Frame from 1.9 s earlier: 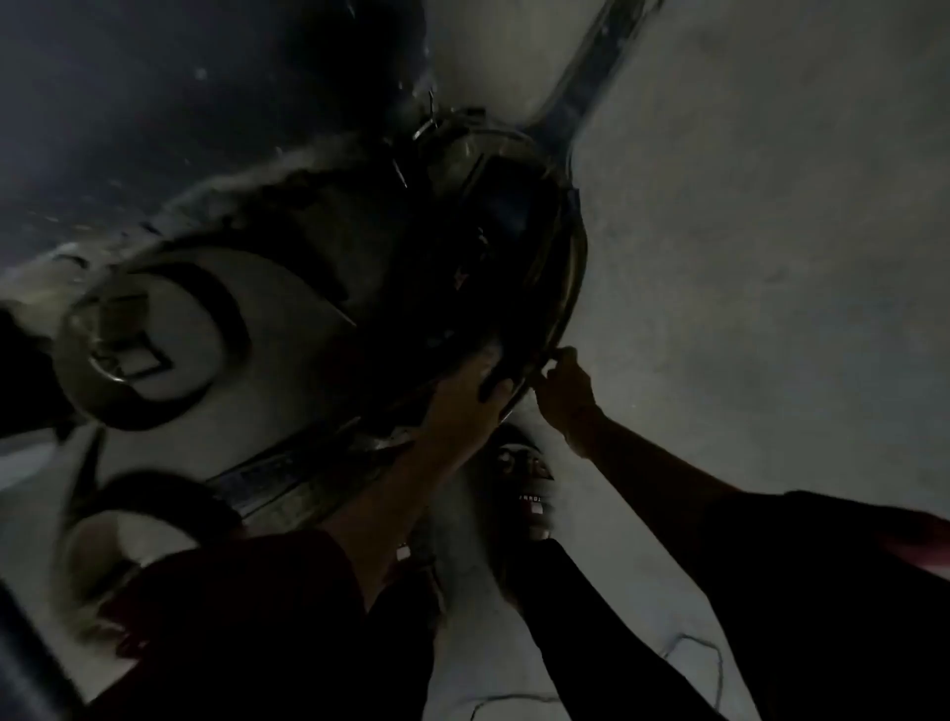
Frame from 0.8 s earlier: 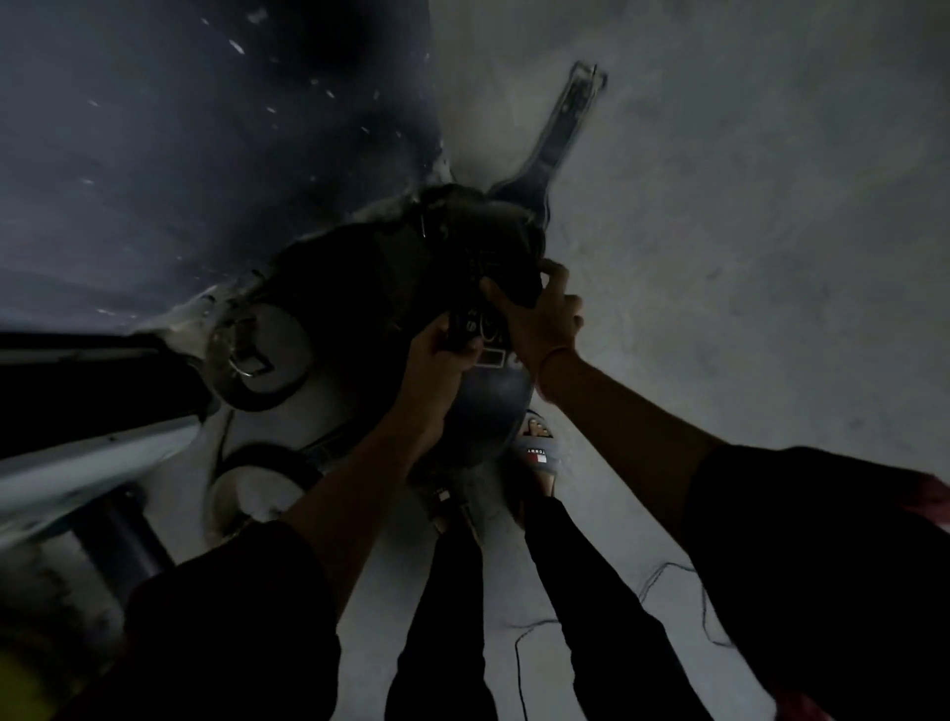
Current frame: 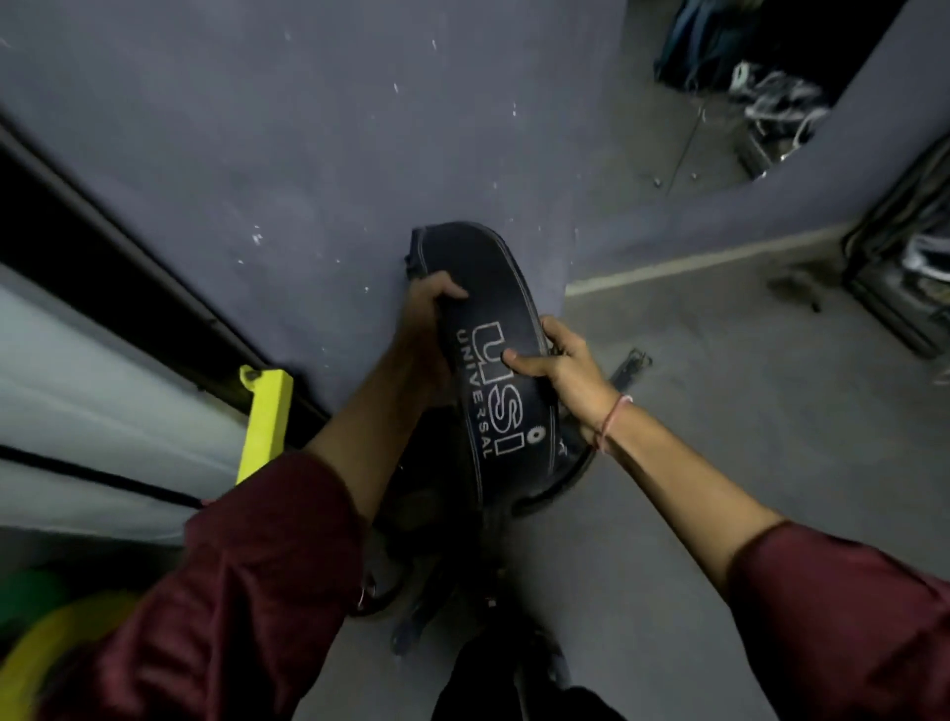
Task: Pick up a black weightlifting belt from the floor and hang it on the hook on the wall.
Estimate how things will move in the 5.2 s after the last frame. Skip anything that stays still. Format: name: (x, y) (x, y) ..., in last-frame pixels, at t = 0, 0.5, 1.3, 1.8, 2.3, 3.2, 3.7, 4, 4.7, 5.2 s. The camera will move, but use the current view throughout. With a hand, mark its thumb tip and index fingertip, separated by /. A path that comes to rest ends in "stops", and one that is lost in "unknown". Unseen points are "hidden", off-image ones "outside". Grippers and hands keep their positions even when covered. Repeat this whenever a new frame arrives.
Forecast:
black USI leather weightlifting belt: (494, 379) (439, 230) (364, 6) (377, 3) outside outside (397, 77) (419, 170) (434, 264) (363, 208)
left hand: (470, 302)/(514, 307) outside outside outside (399, 141)/(394, 101) unknown
right hand: (503, 365)/(509, 336) (463, 129)/(460, 95) outside outside outside (422, 252)/(417, 189) unknown

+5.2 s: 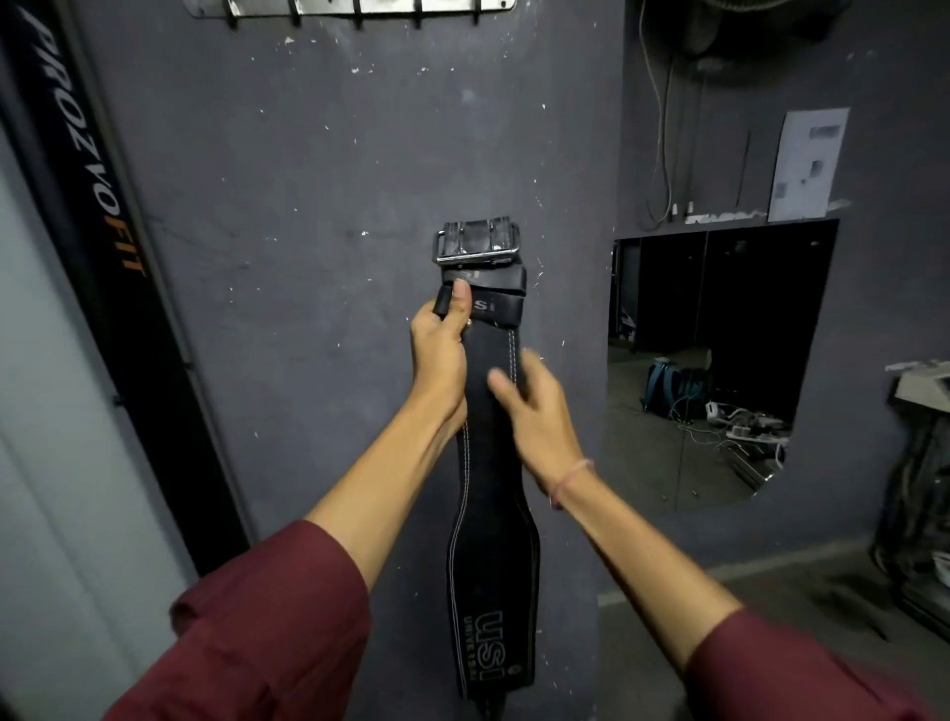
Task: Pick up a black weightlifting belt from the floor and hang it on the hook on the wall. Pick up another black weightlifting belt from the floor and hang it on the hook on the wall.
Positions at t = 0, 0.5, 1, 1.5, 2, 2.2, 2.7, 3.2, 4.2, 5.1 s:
black USI leather weightlifting belt: (493, 572) (517, 570) (501, 585) (495, 587) (507, 552) (503, 492) (499, 324) (473, 280) (493, 363) (503, 437)
left hand: (471, 273)/(480, 302) (500, 459)/(471, 437) (464, 275)/(479, 293) (442, 285)/(452, 289) (447, 272)/(465, 284) (437, 223)/(456, 254) (468, 63)/(473, 92) outside/(455, 24) (486, 184)/(482, 172) (545, 667)/(552, 676)
right hand: (488, 373)/(482, 361) (506, 288)/(504, 273) (506, 314)/(502, 301) (508, 294)/(522, 257) (502, 223)/(503, 278) (509, 196)/(490, 234) (530, 43)/(532, 91) outside (507, 181)/(513, 174) (585, 687)/(576, 669)

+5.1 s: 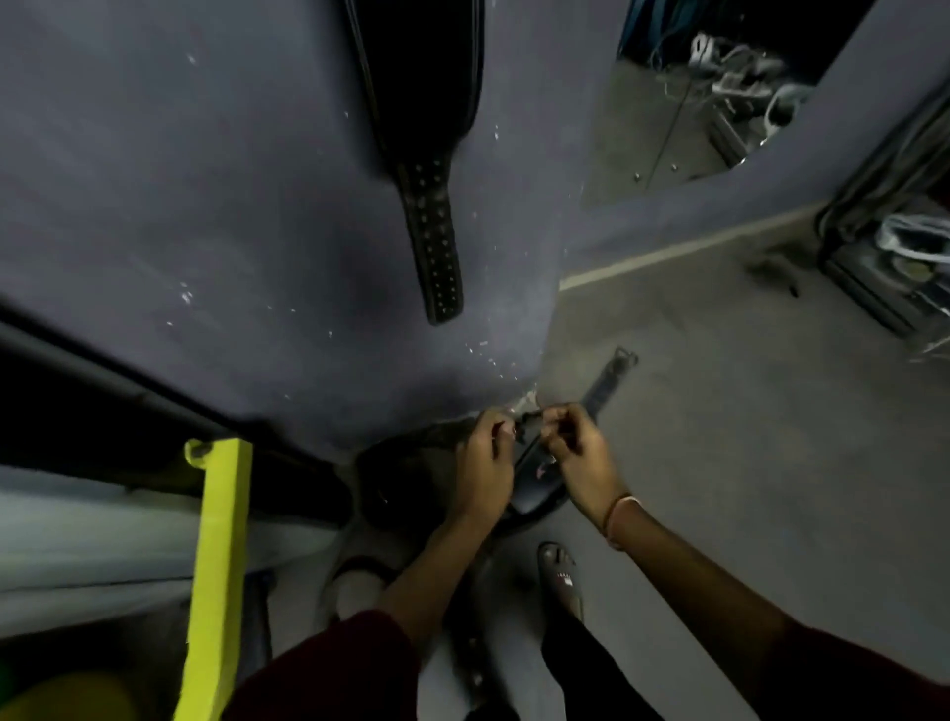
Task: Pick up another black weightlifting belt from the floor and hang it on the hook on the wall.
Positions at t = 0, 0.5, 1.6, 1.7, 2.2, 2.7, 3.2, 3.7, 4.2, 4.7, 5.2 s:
black USI leather weightlifting belt: (542, 508) (542, 508) (576, 460) (576, 456) (552, 477) outside hidden hidden hidden hidden hidden
left hand: (503, 427)/(511, 435) (551, 449)/(553, 454) (570, 517)/(560, 497) (565, 512)/(560, 494) (527, 494)/(528, 484) (545, 408)/(573, 405) outside unknown
right hand: (552, 441)/(542, 427) (581, 460)/(580, 459) (558, 500)/(579, 491) (553, 493)/(577, 483) (539, 471)/(545, 467) (575, 429)/(575, 408) (907, 129)/(847, 45) unknown

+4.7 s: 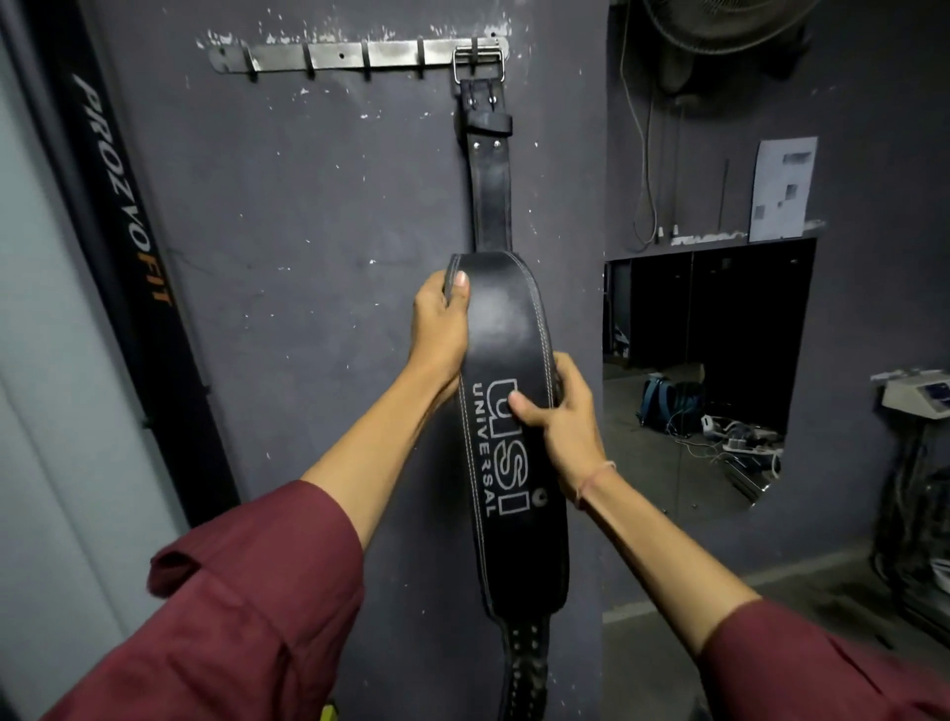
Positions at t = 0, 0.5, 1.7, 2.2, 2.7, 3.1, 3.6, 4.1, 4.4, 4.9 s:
black USI leather weightlifting belt: (508, 439) (509, 373) (508, 388) (502, 397) (492, 364) (514, 369) (557, 472) (568, 543) (589, 576) (540, 617)
left hand: (469, 269)/(476, 292) (524, 500)/(504, 475) (487, 286)/(485, 293) (473, 287)/(474, 304) (495, 382)/(476, 371) (476, 385)/(497, 401) (528, 347)/(514, 300) (443, 306)/(500, 334) (425, 281)/(469, 304) (527, 298)/(538, 309)
right hand: (509, 398)/(520, 368) (514, 312)/(528, 289) (527, 536)/(519, 492) (517, 538)/(512, 500) (492, 314)/(499, 286) (515, 323)/(524, 291) (555, 322)/(531, 337) (522, 407)/(527, 375) (554, 480)/(560, 449) (547, 333)/(565, 352)

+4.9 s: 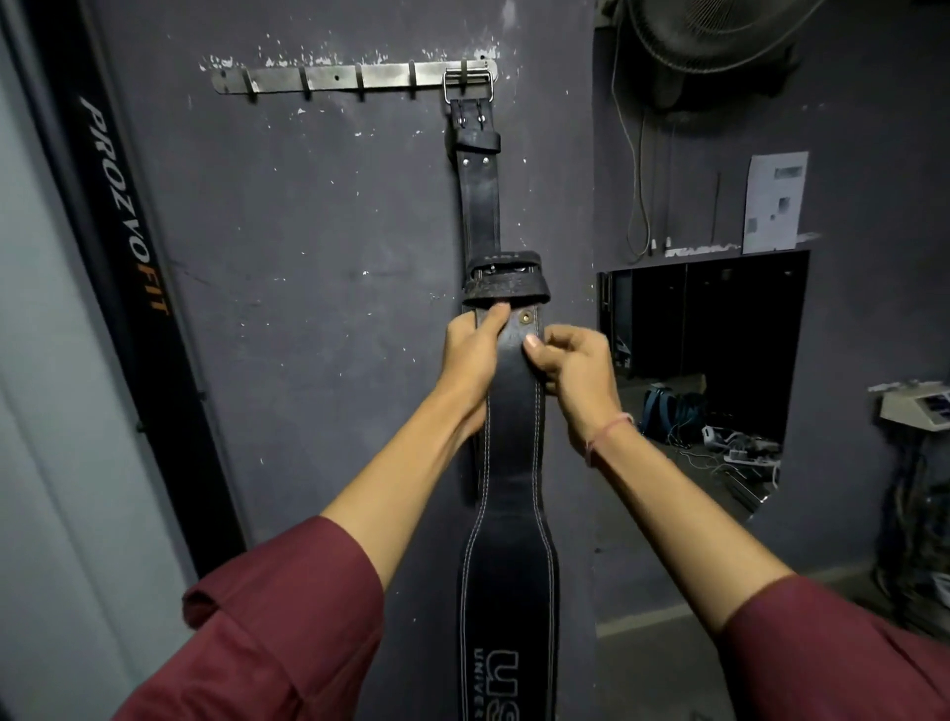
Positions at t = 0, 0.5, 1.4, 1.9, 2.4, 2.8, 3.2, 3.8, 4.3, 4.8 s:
black USI leather weightlifting belt: (509, 617) (490, 607) (517, 611) (500, 604) (455, 595) (429, 557) (436, 432) (444, 309) (441, 311) (446, 339)
left hand: (504, 309)/(515, 319) (492, 305)/(508, 315) (463, 289)/(490, 304) (457, 310)/(471, 310) (399, 292)/(411, 307) (360, 260)/(385, 269) (368, 186)/(394, 202) (385, 73)/(398, 102) (387, 71)/(387, 83) (387, 133)/(395, 150)
right hand: (521, 342)/(536, 361) (502, 336)/(494, 325) (509, 374)/(489, 347) (509, 300)/(495, 320) (454, 288)/(446, 277) (427, 260)/(415, 266) (436, 192)/(423, 211) (446, 90)/(441, 115) (442, 74)/(447, 74) (437, 128)/(440, 119)

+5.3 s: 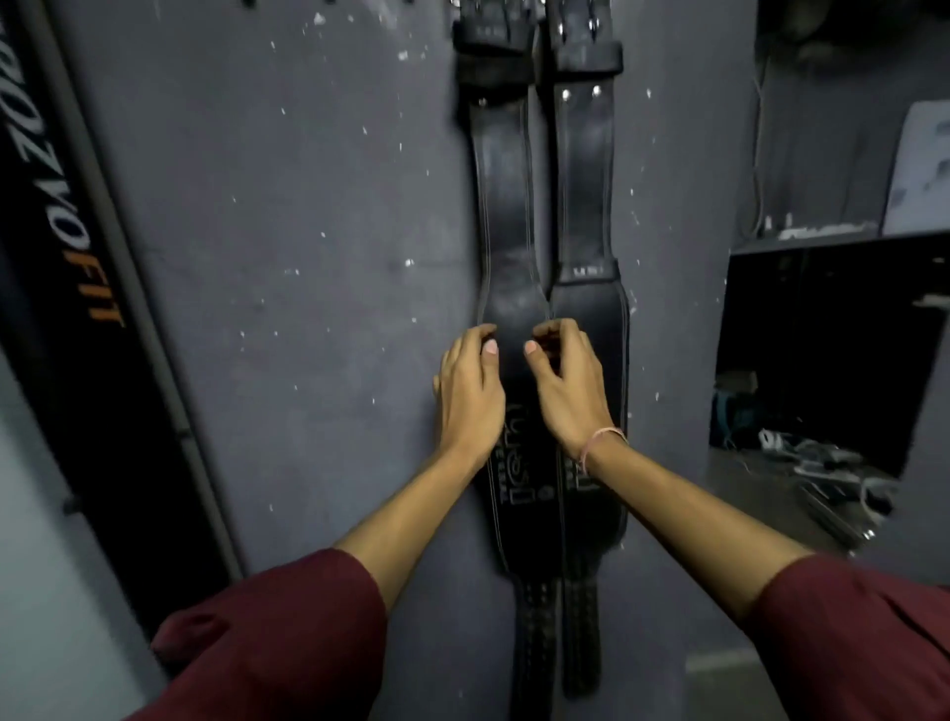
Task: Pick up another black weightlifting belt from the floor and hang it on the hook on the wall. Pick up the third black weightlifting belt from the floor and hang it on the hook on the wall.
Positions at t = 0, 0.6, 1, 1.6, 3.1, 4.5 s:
black USI leather weightlifting belt: (522, 431) (519, 451) stops
left hand: (488, 344)/(495, 330) (552, 666)/(564, 670) outside outside outside outside
right hand: (532, 344)/(534, 338) (605, 682)/(604, 672) outside outside outside outside

